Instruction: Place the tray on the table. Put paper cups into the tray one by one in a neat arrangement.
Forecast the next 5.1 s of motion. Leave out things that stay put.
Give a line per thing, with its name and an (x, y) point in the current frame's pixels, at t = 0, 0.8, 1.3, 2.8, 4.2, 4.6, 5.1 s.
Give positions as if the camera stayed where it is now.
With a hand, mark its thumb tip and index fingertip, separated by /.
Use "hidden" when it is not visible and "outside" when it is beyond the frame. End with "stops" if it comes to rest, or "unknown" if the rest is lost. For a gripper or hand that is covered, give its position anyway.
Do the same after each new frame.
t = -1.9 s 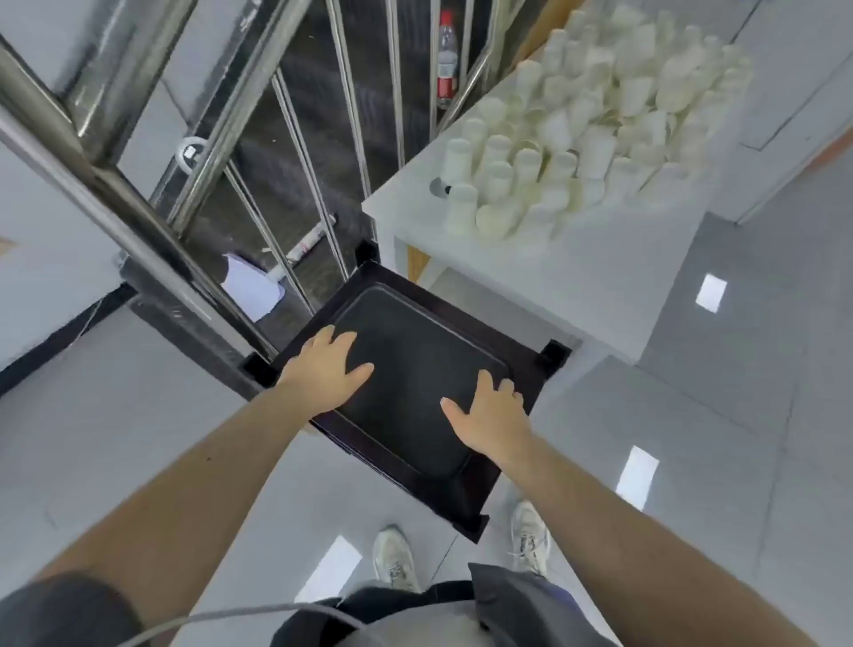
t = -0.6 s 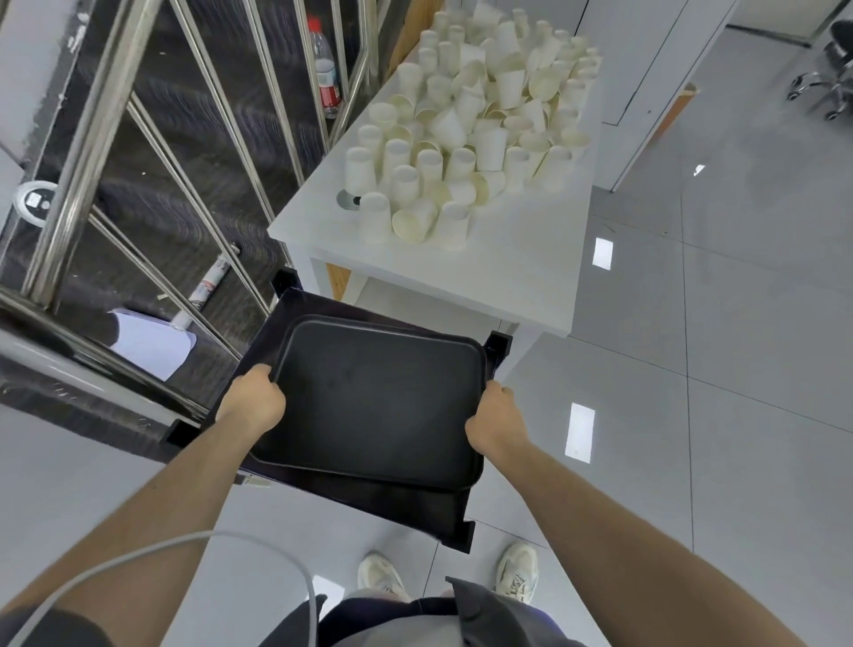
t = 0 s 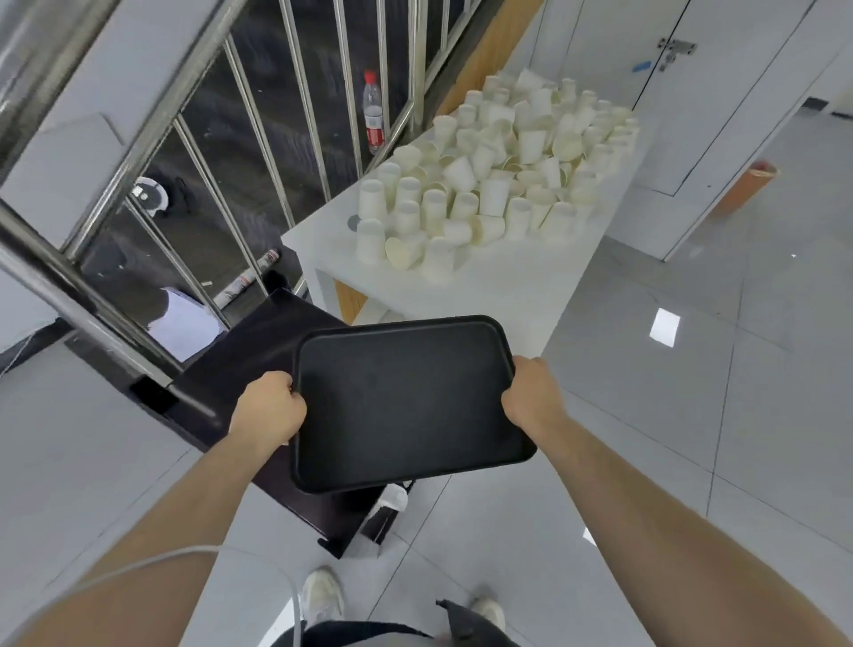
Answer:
black tray: (408, 402) (528, 333) (517, 286) stops
white paper cup: (488, 228) (488, 228) (488, 228) (488, 228) (465, 207) (462, 243) (445, 256)
left hand: (286, 396)/(287, 407) (428, 358)/(429, 358) (440, 320)/(442, 320) (486, 323)/(475, 321) (485, 231)/(449, 215) (493, 227)/(449, 211) (473, 233)/(433, 220)
right hand: (522, 386)/(511, 377) (594, 298)/(597, 296) (564, 249)/(559, 251) (528, 254)/(521, 246) (492, 192)/(457, 168) (491, 221)/(449, 202) (482, 201)/(462, 186)

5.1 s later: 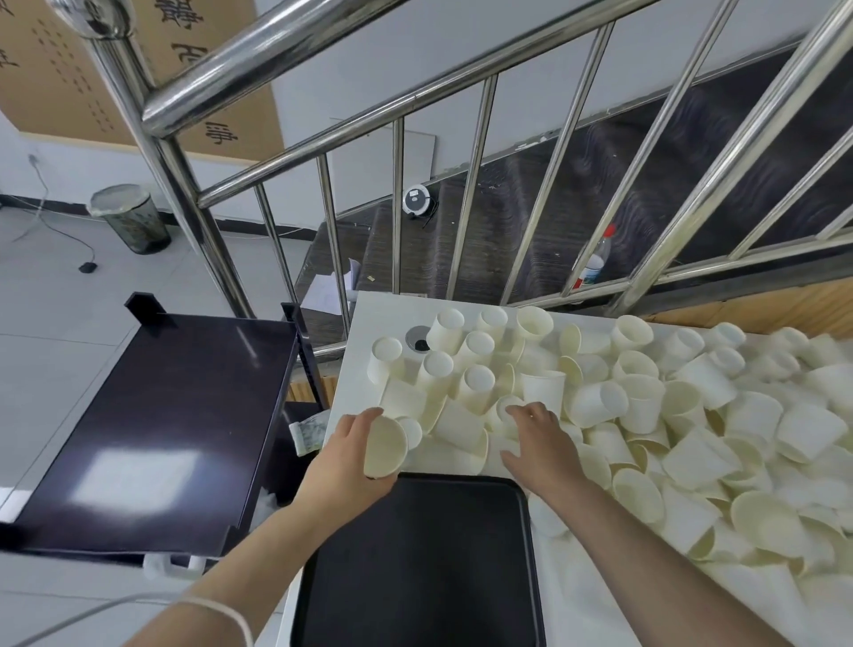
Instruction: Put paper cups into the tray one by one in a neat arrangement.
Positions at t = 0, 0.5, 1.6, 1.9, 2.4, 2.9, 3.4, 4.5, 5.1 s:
white paper cup: (381, 447) (418, 436) (417, 417) (411, 429) (355, 468) (358, 490) stops
white paper cup: (597, 403) (595, 402) (478, 405) (469, 424) (432, 460) (417, 493) (405, 495) (412, 489) (412, 489)
white paper cup: (408, 435) (408, 435) (408, 435) (408, 435) (408, 435) (408, 435) (408, 435) (397, 436) (405, 404)
left hand: (400, 463)/(380, 403) (432, 457)/(421, 391) (435, 440)/(415, 377) (420, 452)/(416, 383) (364, 494)/(361, 423) (356, 513)/(361, 443) (364, 501)/(366, 437) (368, 446)/(360, 402) (404, 430)/(382, 380)
right hand: (503, 446)/(508, 406) (590, 402)/(619, 365) (485, 408)/(500, 393) (461, 455)/(470, 381) (416, 478)/(433, 421) (409, 518)/(410, 448) (400, 515)/(403, 448) (393, 441)/(398, 416) (426, 386)/(420, 379)

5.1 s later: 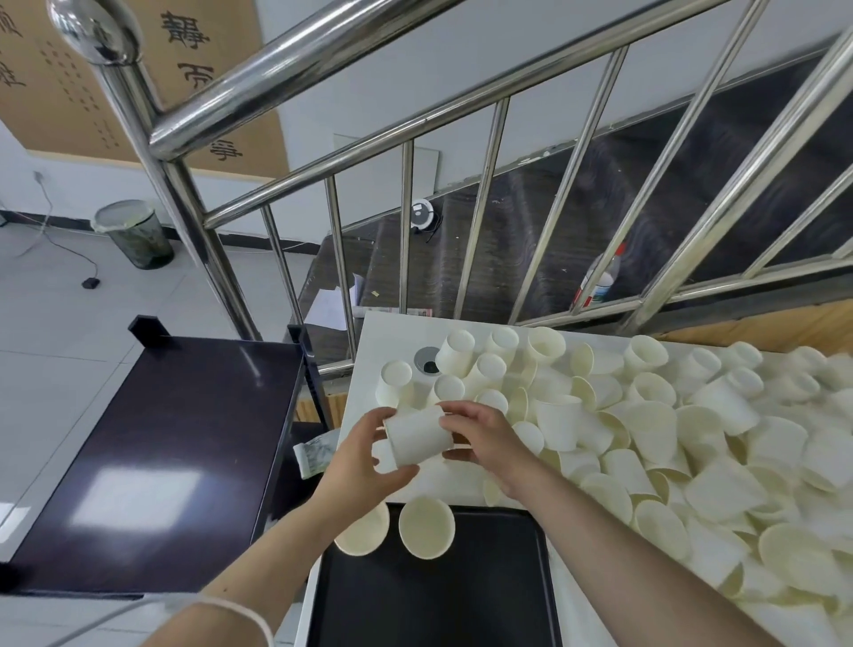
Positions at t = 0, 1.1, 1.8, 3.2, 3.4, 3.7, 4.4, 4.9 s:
white paper cup: (417, 435) (360, 438) (443, 454) (482, 526) stops
white paper cup: hidden (400, 426) (495, 432) (523, 531) (524, 531) (531, 539) stops
white paper cup: (476, 456) (476, 456) (476, 456) (476, 456) (476, 456) (480, 470) (443, 457) (387, 453)
left hand: (417, 464)/(394, 409) (368, 453)/(344, 392) (455, 475)/(436, 403) (485, 557)/(494, 484) (500, 547)/(492, 479) (469, 486)/(463, 449) (417, 472)/(404, 427) (393, 470)/(381, 412)
right hand: (440, 416)/(433, 408) (409, 439)/(407, 424) (496, 463)/(492, 394) (526, 568)/(516, 488) (521, 567)/(515, 486) (504, 489)/(503, 456) (465, 446)/(466, 453) (422, 420)/(421, 412)

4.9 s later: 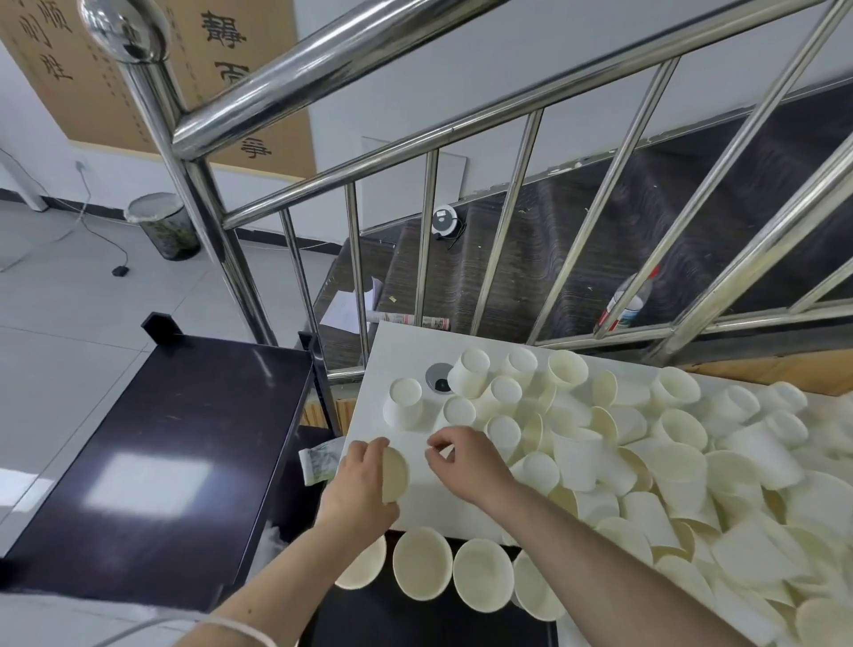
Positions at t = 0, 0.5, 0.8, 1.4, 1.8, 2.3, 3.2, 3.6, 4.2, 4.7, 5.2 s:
white paper cup: (389, 475) (375, 470) (377, 470) hidden hidden hidden (393, 466) (374, 472) (358, 526) (371, 546) (369, 549)
white paper cup: (404, 402) (398, 403) (403, 412) (428, 417) (428, 439) (443, 456) (442, 467) (445, 467) (429, 542) (412, 558) (412, 561)
left hand: (394, 497)/(385, 434) (391, 485)/(371, 425) (396, 483)/(375, 425) (430, 453)/(391, 392) (433, 468)/(414, 411) (438, 477)/(420, 419) (406, 476)/(397, 424) (389, 483)/(380, 421) (380, 548)/(375, 468) (378, 569)/(392, 496) (374, 579)/(387, 503)
right hand: (428, 446)/(427, 436) (405, 408)/(393, 370) (407, 413)/(406, 396) (447, 394)/(442, 398) (450, 412)/(452, 413) (470, 452)/(451, 448) (428, 489)/(436, 432) (439, 484)/(434, 426) (416, 569)/(406, 492) (406, 591)/(397, 512) (410, 596)/(401, 521)

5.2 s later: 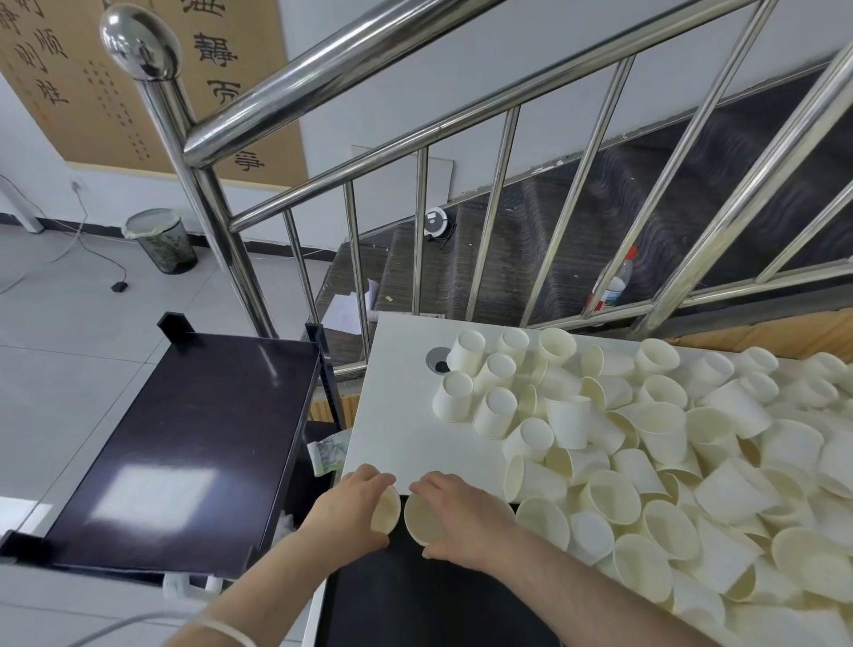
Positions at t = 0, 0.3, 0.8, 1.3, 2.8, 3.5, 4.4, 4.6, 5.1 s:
white paper cup: (452, 396) (452, 396) (452, 396) (447, 404) (418, 447) hidden (417, 440) (419, 434) (471, 443)
white paper cup: (494, 412) (494, 412) hidden hidden (468, 405) (454, 413) (466, 429) (463, 433) (525, 430)
left hand: (390, 532)/(398, 467) (410, 520)/(402, 454) (430, 441)/(422, 401) (427, 431)/(419, 394) (429, 460)/(422, 405) (461, 431)/(449, 375) (423, 450)/(423, 402) (429, 442)/(424, 393) (491, 456)/(479, 393)
right hand: (424, 544)/(412, 481) (425, 536)/(421, 463) (470, 420)/(466, 391) (467, 400)/(448, 377) (475, 389)/(477, 368) (470, 376)/(466, 385) (477, 427)/(470, 390) (466, 454)/(452, 405) (523, 452)/(512, 391)

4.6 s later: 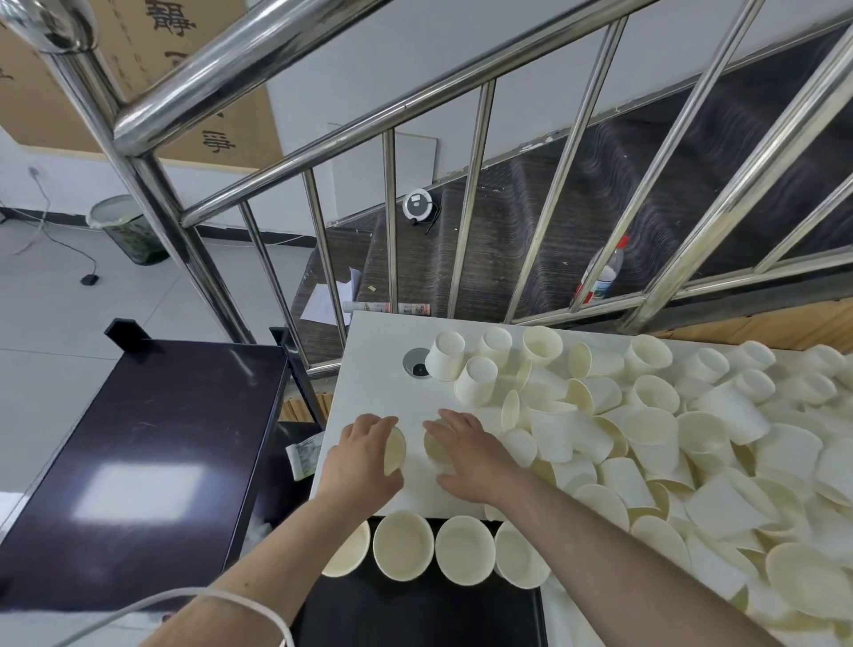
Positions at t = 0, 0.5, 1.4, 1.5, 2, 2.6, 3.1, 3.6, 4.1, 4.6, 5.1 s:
white paper cup: (392, 450) (444, 470) (472, 541) (472, 544) (467, 542) stops
white paper cup: (441, 444) (505, 447) (520, 544) (516, 548) (512, 548) (522, 549) stops
white paper cup: (445, 355) (445, 355) (445, 355) (445, 355) (445, 355) (445, 355) (445, 355) (440, 358) (410, 369) (395, 406) (400, 434)
left hand: (400, 463)/(395, 407) (463, 487)/(450, 414) (482, 568)/(496, 490) (481, 578)/(495, 495) (469, 573)/(477, 504) (463, 477)/(458, 438) (411, 427)/(404, 397) (407, 393)/(399, 368) (417, 389)/(377, 340) (406, 421)/(393, 369) (420, 448)/(404, 387)
right hand: (442, 472)/(427, 417) (500, 477)/(489, 407) (522, 574)/(500, 498) (516, 581)/(497, 498) (512, 578)/(498, 510) (497, 481)/(494, 444) (464, 387)/(466, 363) (448, 358)/(440, 335) (422, 350)/(417, 335) (473, 375)/(473, 345) (467, 372)/(467, 350)

